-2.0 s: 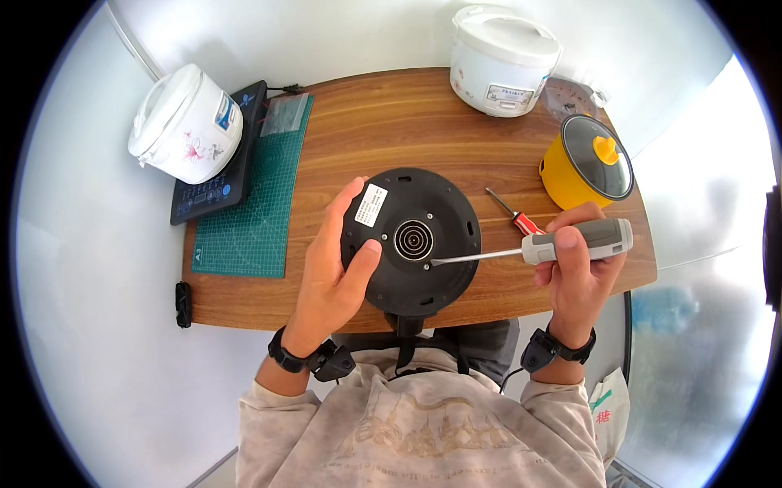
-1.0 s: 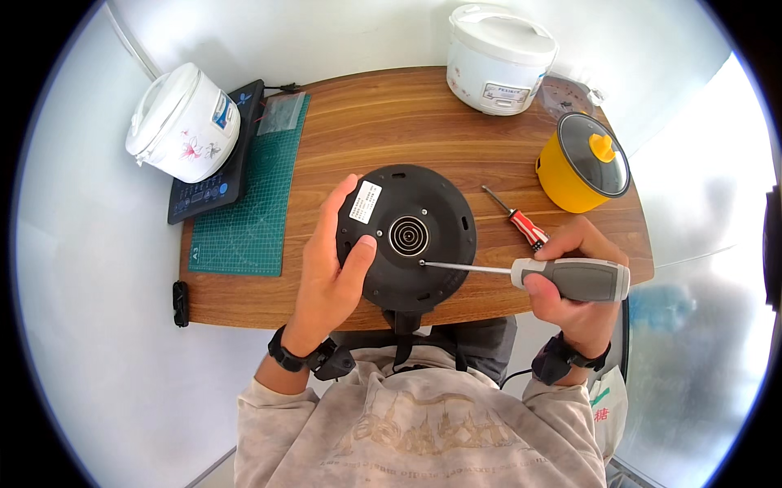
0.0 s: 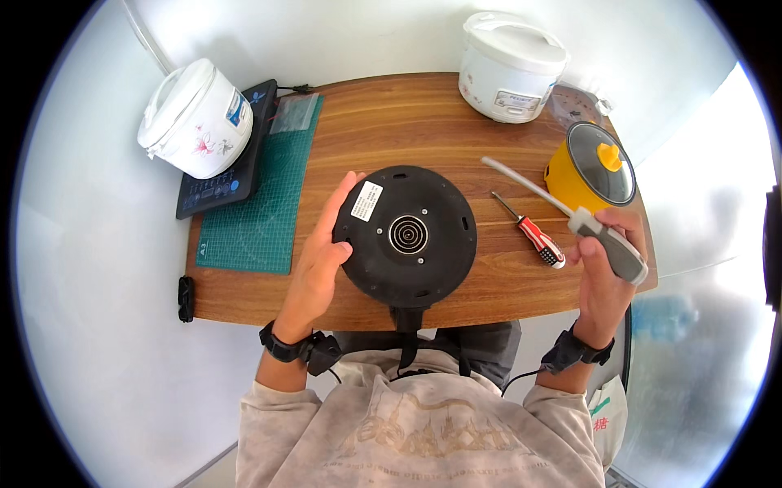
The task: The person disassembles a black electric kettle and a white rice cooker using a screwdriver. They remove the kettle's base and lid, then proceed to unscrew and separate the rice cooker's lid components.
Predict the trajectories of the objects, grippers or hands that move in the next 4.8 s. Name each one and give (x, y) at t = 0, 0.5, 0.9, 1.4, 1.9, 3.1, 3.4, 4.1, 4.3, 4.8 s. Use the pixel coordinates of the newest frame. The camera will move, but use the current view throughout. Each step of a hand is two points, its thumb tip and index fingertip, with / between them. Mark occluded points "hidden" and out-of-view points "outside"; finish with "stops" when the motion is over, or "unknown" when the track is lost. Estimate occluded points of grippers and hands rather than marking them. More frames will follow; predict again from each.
gray-handled screwdriver: (586, 228) (556, 240) (519, 232) (488, 243) (489, 245) (485, 261) stops
stars-and-stripes screwdriver: (534, 234) (534, 234) (534, 234) (534, 234) (534, 234) (586, 220) (501, 215) (477, 208) (474, 206) (439, 201)
left hand: (346, 241)/(353, 175) (339, 238)/(357, 181) (333, 234)/(354, 183) (343, 220)/(360, 182) (342, 211)/(364, 183) (347, 220)/(368, 189) (348, 219)/(369, 189) stops
right hand: (579, 236)/(594, 222) (565, 254)/(560, 229) (527, 249)/(532, 231) (492, 259)/(503, 245) (496, 258)/(505, 242) (619, 229)/(637, 201) (514, 223)/(547, 155) (494, 196)/(525, 156) (491, 198)/(517, 150) (459, 236)/(419, 112)

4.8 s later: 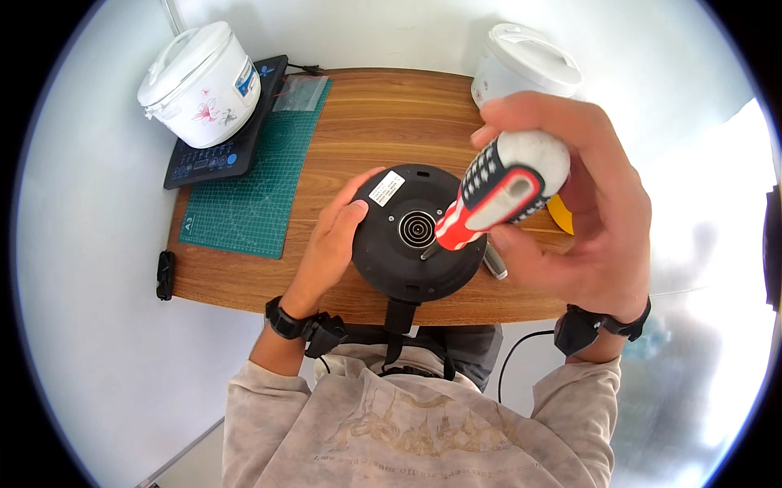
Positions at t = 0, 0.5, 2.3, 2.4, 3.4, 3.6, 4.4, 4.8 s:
black electric kettle: (413, 234) (416, 233) (442, 200) (442, 199) (405, 208) (396, 215) (409, 220) (407, 226)
stars-and-stripes screwdriver: (491, 195) (516, 230) (533, 247) (532, 250) (482, 300) (476, 299) (482, 313) (478, 312)
left hand: (361, 203)/(384, 176) (362, 201)/(383, 174) (383, 280)/(384, 249) (380, 273)/(380, 239) (379, 240)/(366, 195) (384, 243)/(343, 207) (395, 274)/(402, 275) (403, 287)/(404, 286)
right hand: (496, 232)/(491, 107) (478, 266)/(516, 198) (507, 192)/(507, 179) (507, 194)/(506, 181) (460, 258)/(448, 252) (453, 262)/(442, 256) (452, 291)/(448, 244) (447, 291)/(445, 247)

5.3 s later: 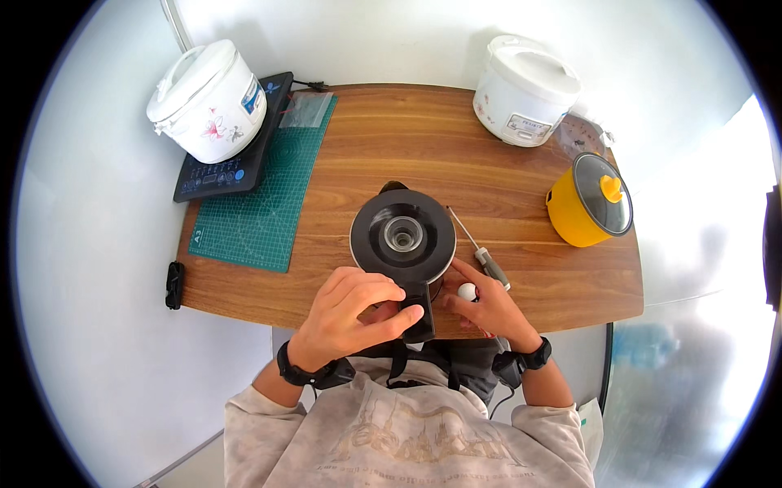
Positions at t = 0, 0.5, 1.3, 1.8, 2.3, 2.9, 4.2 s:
black electric kettle: (403, 250) (410, 257) (418, 256) (424, 266) stops
stars-and-stripes screwdriver: (472, 303) (490, 299) (518, 284) (519, 251) (512, 251) (512, 251) hidden
left hand: (400, 312)/(418, 314) (408, 325)/(428, 324) (371, 217)/(380, 204) (367, 275)/(380, 230) (367, 286)/(395, 255) (377, 299)/(395, 268) (454, 202)/(475, 178)
right hand: (450, 300)/(448, 256) (461, 299)/(464, 277) (500, 287)/(496, 249) (503, 256)/(488, 217) (499, 253)/(481, 213) (494, 255)/(481, 214) (490, 253)/(482, 221)

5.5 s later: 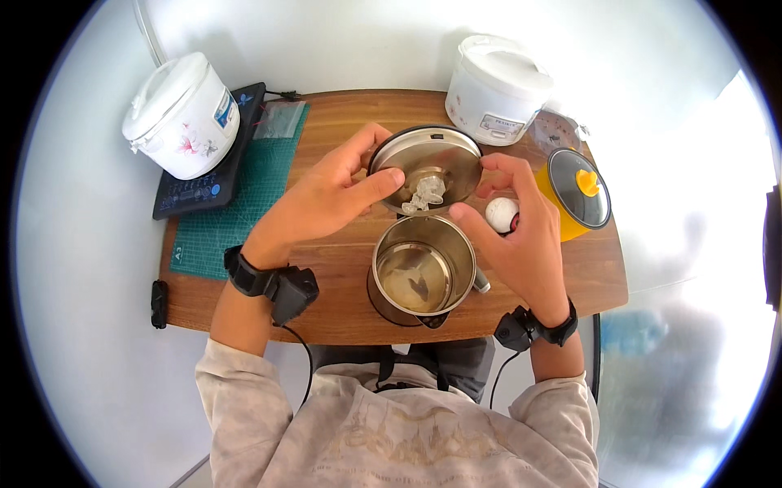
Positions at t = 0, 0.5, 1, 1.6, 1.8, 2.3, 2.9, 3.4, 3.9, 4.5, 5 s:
black electric kettle: (422, 256) (419, 257) (420, 255) (424, 253) (428, 259) (436, 257) (433, 257) (428, 258) (427, 257) (440, 269) (434, 270)
stars-and-stripes screwdriver: (503, 217) (490, 197) (487, 196) (509, 210) (521, 227) (497, 238) (492, 242) (498, 242) stops
left hand: (403, 173)/(400, 160) (403, 174)/(402, 154) (412, 217)/(401, 150) (409, 216)/(395, 155) (405, 229)/(412, 175) (396, 292)/(433, 246) (395, 281)/(411, 244) (379, 286)/(385, 241) (389, 289)/(389, 254) (369, 256)/(376, 226) (372, 253)/(380, 226)
right hand: (451, 212)/(486, 169) (438, 194)/(482, 164) (438, 192)/(481, 163) (467, 213)/(496, 169) (505, 235)/(516, 199) (499, 251)/(495, 224) (488, 253)/(482, 225) (490, 256)/(496, 215) (441, 312)/(466, 245) (486, 313)/(486, 238) (456, 325)/(472, 235)

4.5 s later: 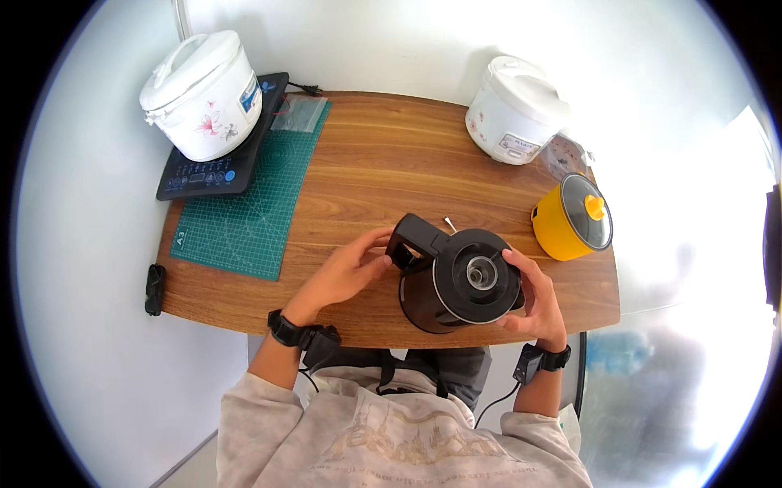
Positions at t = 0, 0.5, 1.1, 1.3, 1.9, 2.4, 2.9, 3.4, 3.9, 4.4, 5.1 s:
black electric kettle: (462, 278) (457, 278) (458, 250) (489, 204) (515, 176) (511, 180) (507, 179) (508, 178) (527, 170) stops
white rice cooker with pink flowers: (203, 98) (203, 98) (203, 98) (203, 98) (203, 98) (203, 98) (203, 98) (208, 101) (212, 98) (205, 98) (369, 129)
left hand: (385, 260)/(394, 231) (388, 257)/(398, 231) (386, 238)/(386, 204) (389, 232)/(394, 203) (378, 274)/(387, 267) (351, 277)/(361, 272) (150, 97)/(152, 97) (142, 93)/(151, 106) (141, 91)/(158, 103) (135, 93)/(154, 102) (280, 115)/(289, 115)
right hand: (497, 323)/(502, 253) (469, 333)/(495, 249) (468, 280)/(496, 208) (498, 225)/(536, 167) (515, 172)/(546, 139) (516, 174)/(543, 144) (516, 174)/(542, 143) (519, 177)/(550, 144) (288, 53)/(308, 56) (226, 58)/(257, 57) (446, 126)/(444, 112)

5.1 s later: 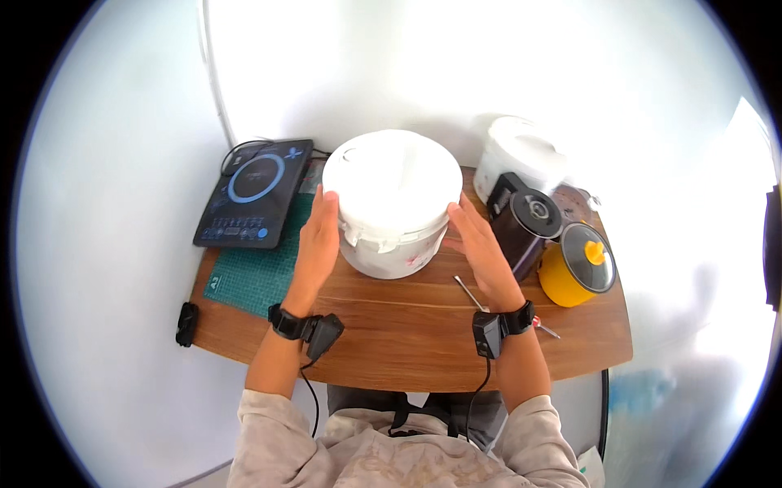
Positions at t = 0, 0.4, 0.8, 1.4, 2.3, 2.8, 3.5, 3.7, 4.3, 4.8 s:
white rice cooker with pink flowers: (392, 203) (397, 219) (392, 219) (393, 221) (394, 221) (391, 222) (387, 224) (392, 225) stops
round metal inner lid with white rim: hidden hidden hidden hidden (402, 210) (402, 210) (398, 214) (385, 214) (292, 240) (265, 283)
left hand: (323, 195)/(327, 191) (335, 217)/(346, 215) (332, 218)/(341, 216) (338, 208)/(335, 190) (332, 163)/(326, 141) (338, 168)/(335, 146) (350, 217)/(350, 185) (335, 213)/(329, 172) (239, 235)/(233, 210) (222, 283)/(216, 268)
right hand: (450, 203)/(451, 188) (461, 227)/(464, 212) (456, 227)/(461, 211) (432, 247)/(471, 191) (467, 157)/(470, 140) (464, 115)/(467, 115) (462, 105)/(465, 117) (461, 112)/(465, 119) (458, 139)/(465, 131) (463, 178)/(470, 160)

